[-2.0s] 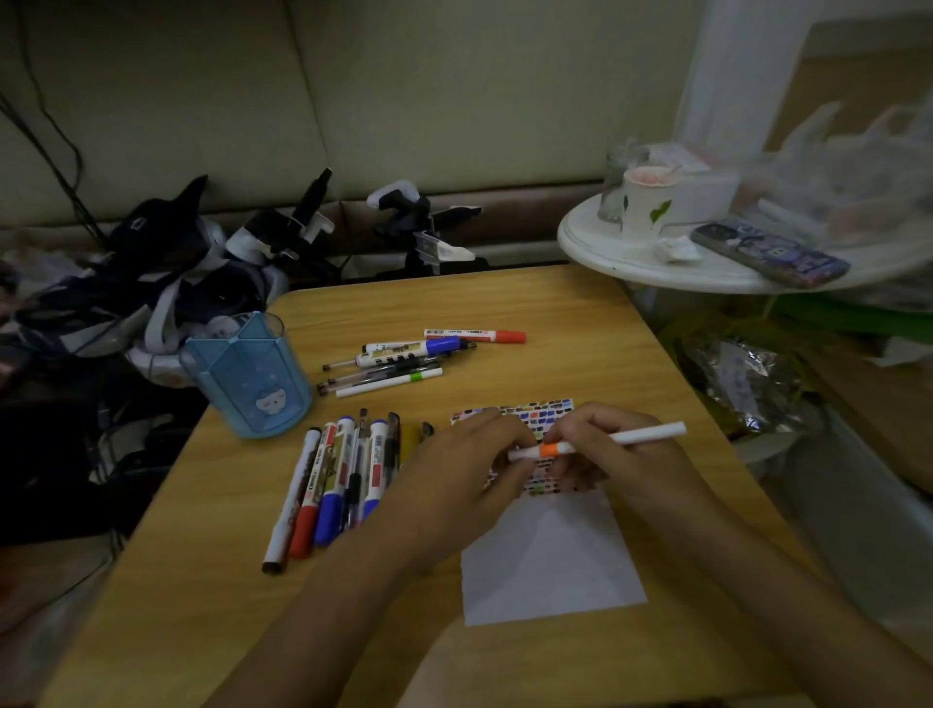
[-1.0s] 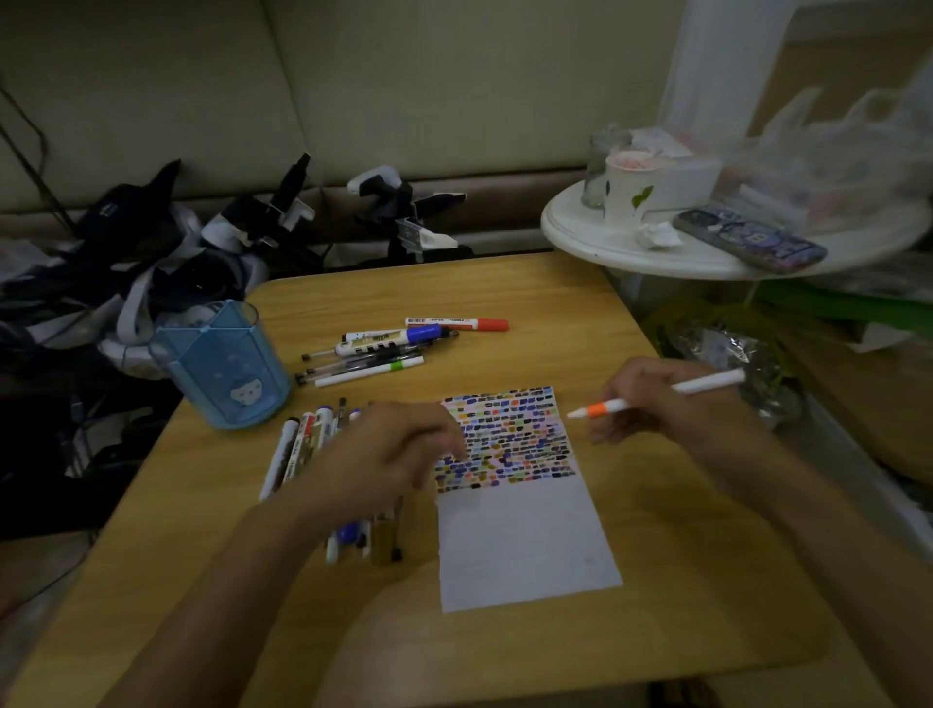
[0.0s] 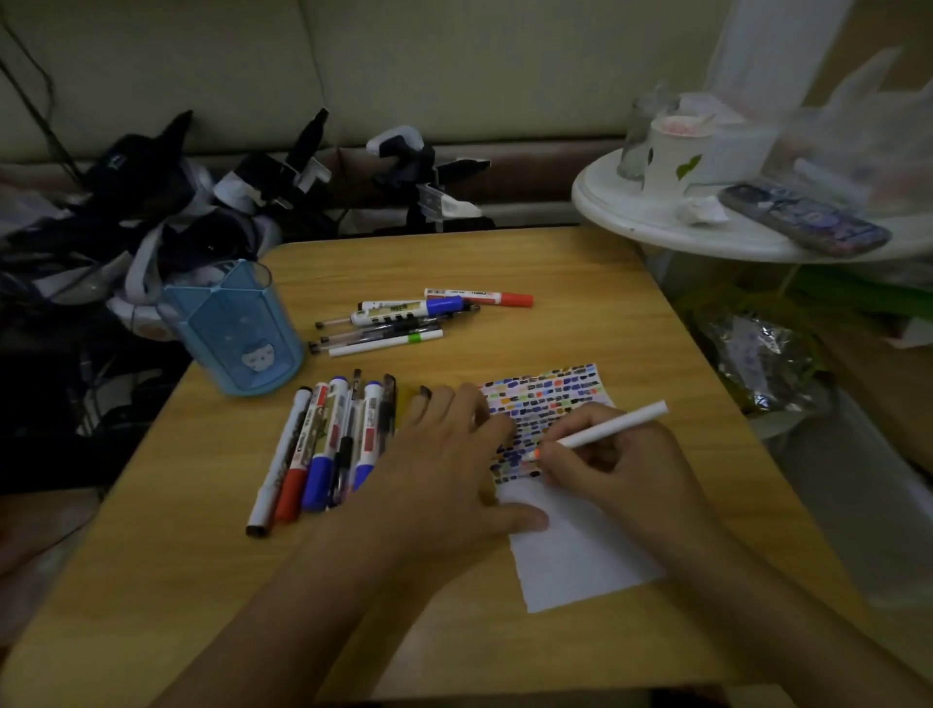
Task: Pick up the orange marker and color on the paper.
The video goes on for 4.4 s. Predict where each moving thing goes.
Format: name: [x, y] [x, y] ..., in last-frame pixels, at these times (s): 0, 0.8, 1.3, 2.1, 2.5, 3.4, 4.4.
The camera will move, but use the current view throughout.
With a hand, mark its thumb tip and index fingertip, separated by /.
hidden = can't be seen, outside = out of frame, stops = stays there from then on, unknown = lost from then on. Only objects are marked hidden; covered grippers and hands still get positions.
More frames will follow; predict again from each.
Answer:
white marker with orange band: [598, 431] [570, 445] [567, 448] [564, 451] [571, 450] [616, 420] [570, 400]
left hand: [548, 513]/[515, 426] [549, 517]/[515, 409] [547, 516]/[515, 410] [546, 515]/[514, 410] [548, 515]/[515, 408] [538, 515]/[518, 397] [471, 432]/[489, 411]
right hand: [543, 450]/[542, 446] [521, 467]/[523, 468] [519, 472]/[520, 472] [518, 473]/[518, 473] [523, 474]/[525, 472] [565, 432]/[568, 431] [550, 393]/[543, 401]

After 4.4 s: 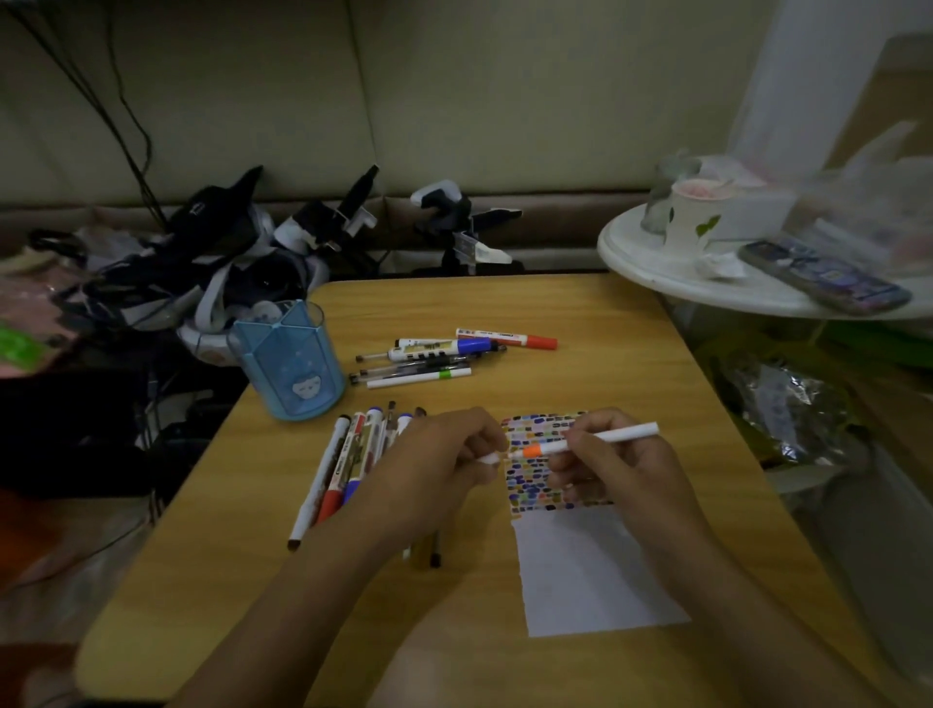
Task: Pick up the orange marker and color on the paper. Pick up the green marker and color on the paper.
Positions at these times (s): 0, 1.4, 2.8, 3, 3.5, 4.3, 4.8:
white marker with orange band: [586, 441] [570, 459] [460, 485] stops
white marker with green band: [418, 377] [418, 377] [418, 377] [418, 377] [418, 377] [434, 387] [439, 386]
left hand: [494, 464]/[511, 446] [516, 490]/[546, 456] [487, 458]/[483, 458] [481, 436]/[479, 419] [433, 402]/[417, 379] [429, 400]/[425, 397] [430, 396]/[430, 404]
right hand: [569, 433]/[562, 440] [554, 453]/[548, 469] [519, 509]/[511, 467] [521, 504]/[512, 466] [537, 502]/[522, 467] [545, 488]/[530, 466] [549, 475]/[532, 466]

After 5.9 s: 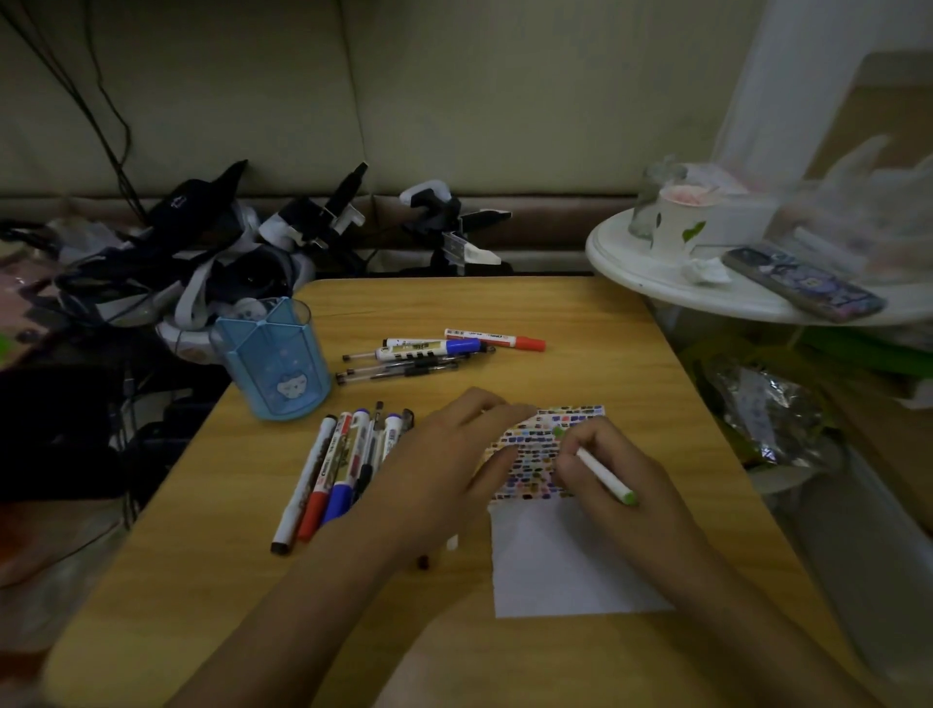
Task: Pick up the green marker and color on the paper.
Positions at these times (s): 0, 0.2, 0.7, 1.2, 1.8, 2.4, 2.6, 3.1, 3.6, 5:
white marker with green band: [596, 467] [588, 478] [593, 462] [664, 435] [588, 468] [563, 464] stops
left hand: [516, 444]/[537, 402] [517, 455]/[545, 412] [529, 471]/[539, 457] [461, 434]/[499, 433] [490, 464]/[499, 433] [513, 517]/[509, 430] stops
right hand: [556, 456]/[560, 469] [560, 468]/[541, 476] [560, 450]/[548, 466] [625, 415]/[599, 435] [539, 480]/[535, 476] [519, 485]/[519, 473] [520, 491]/[520, 482] stops

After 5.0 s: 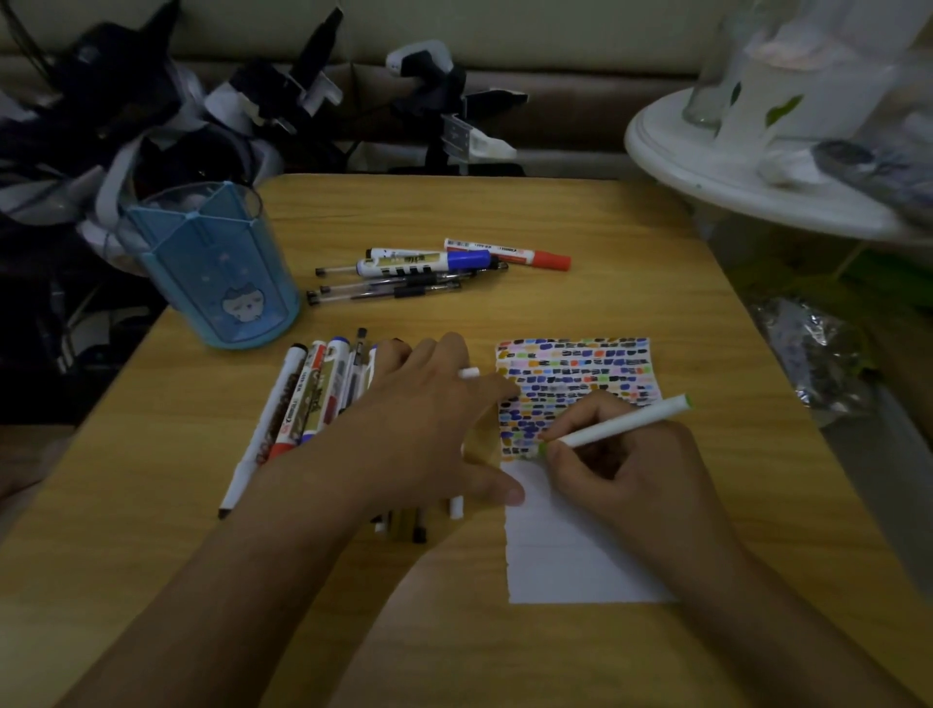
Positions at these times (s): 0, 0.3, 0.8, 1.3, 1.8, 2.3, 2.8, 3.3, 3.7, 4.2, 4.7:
white marker with green band: [611, 428] [612, 427] [647, 409] [674, 420] [681, 426] [661, 401] [631, 399] [644, 403] [638, 394] [452, 369] [344, 424]
left hand: [534, 483]/[531, 369] [535, 483]/[531, 372] [534, 484]/[533, 371] [535, 443]/[524, 321] [494, 370]/[515, 348] [521, 395]/[534, 378] [525, 400]/[540, 387] [524, 407]/[573, 387] [560, 416]/[580, 397] [451, 395]/[480, 320] [363, 388]/[381, 359]
right hand: [543, 447]/[546, 445] [545, 447]/[548, 446] [571, 422]/[576, 417] [594, 429]/[600, 414] [621, 425]/[623, 420] [650, 376]/[633, 388] [636, 388]/[618, 387] [650, 389]/[617, 394] [621, 367]/[597, 406] [590, 347]/[556, 390] [554, 369]/[526, 405]

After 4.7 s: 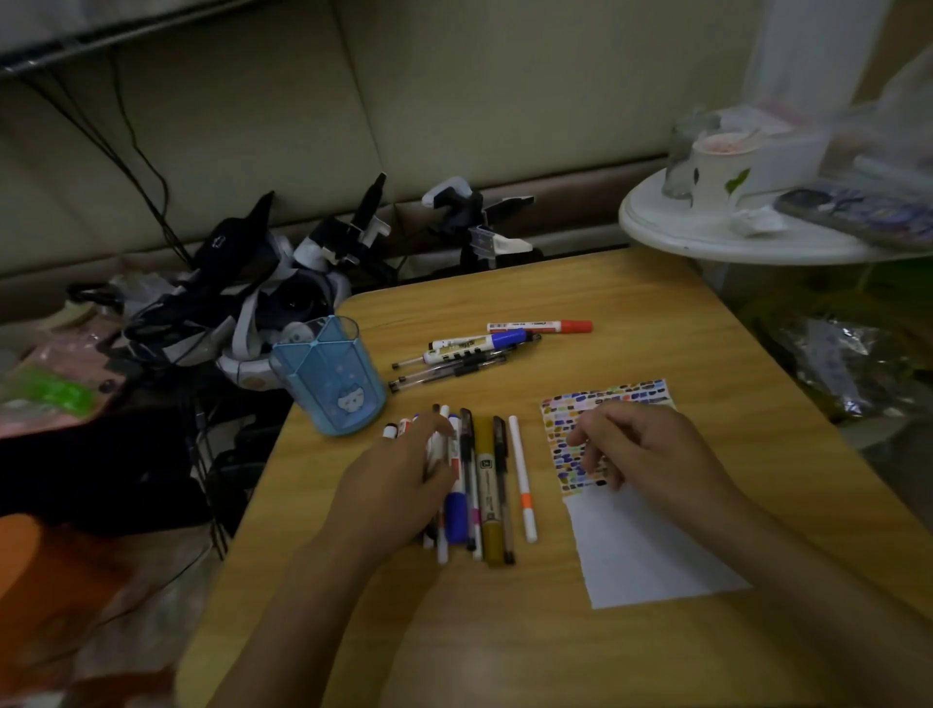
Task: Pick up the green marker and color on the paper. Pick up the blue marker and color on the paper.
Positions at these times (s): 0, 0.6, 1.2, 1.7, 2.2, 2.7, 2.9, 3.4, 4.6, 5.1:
white marker with green band: [439, 474] [453, 459] stops
blue whiteboard marker: [477, 346] [477, 346] [477, 346] [504, 342] [520, 316] [556, 421] [566, 397] [602, 379] [651, 446] [681, 416]
blue marker cap: [509, 339] [509, 339] [509, 339] [515, 341] [539, 315] [585, 428] [613, 412] [566, 428] [581, 473] [551, 456]
left hand: [445, 448]/[456, 424] [441, 395]/[445, 371] [500, 335]/[504, 294] [502, 348]/[520, 320] [531, 322]/[552, 291] [565, 440]/[588, 404] [519, 416]/[524, 383] [594, 417]/[594, 415] [634, 461]/[632, 461] [603, 481]/[576, 389]
right hand: [586, 411]/[571, 442] [587, 419]/[571, 448] [595, 418]/[587, 449] [608, 408]/[594, 436] [610, 408]/[596, 427] [595, 435]/[588, 421] [617, 428]/[616, 406] [582, 477]/[582, 446] [626, 427]/[638, 450] [675, 379]/[636, 410]

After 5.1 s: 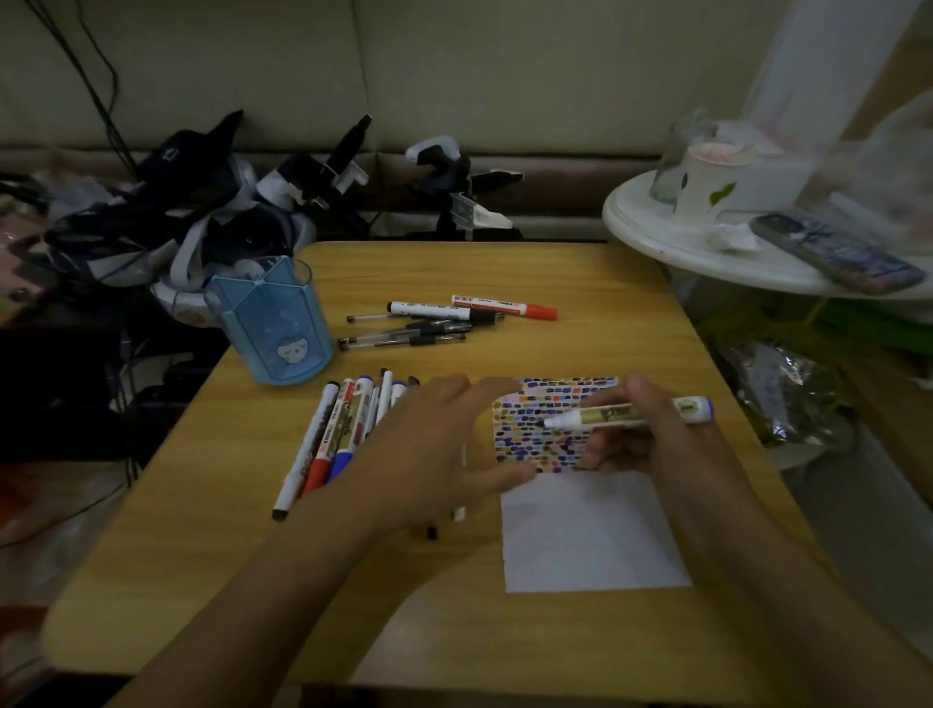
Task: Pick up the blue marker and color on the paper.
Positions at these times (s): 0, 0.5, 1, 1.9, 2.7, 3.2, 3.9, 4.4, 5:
blue whiteboard marker: [627, 415] [629, 431] [596, 451] [588, 455] [593, 452] [616, 434] [605, 412] [581, 417] [549, 428]
blue marker cap: [493, 437] [471, 420] [471, 423] [470, 421] [470, 423] [469, 422] [472, 422] [477, 430] [482, 438]
left hand: [540, 468]/[529, 373] [535, 513]/[521, 416] [539, 516]/[521, 417] [537, 517]/[521, 419] [538, 517]/[520, 419] [536, 517]/[520, 415] [468, 435]/[495, 398] [477, 438]/[514, 379] [522, 445]/[546, 396]
right hand: [628, 377]/[584, 403] [586, 427]/[582, 434] [552, 470]/[552, 457] [546, 470]/[547, 459] [548, 468]/[550, 460] [568, 448]/[578, 434] [595, 407]/[587, 403] [579, 411]/[577, 406] [548, 429]/[545, 424]

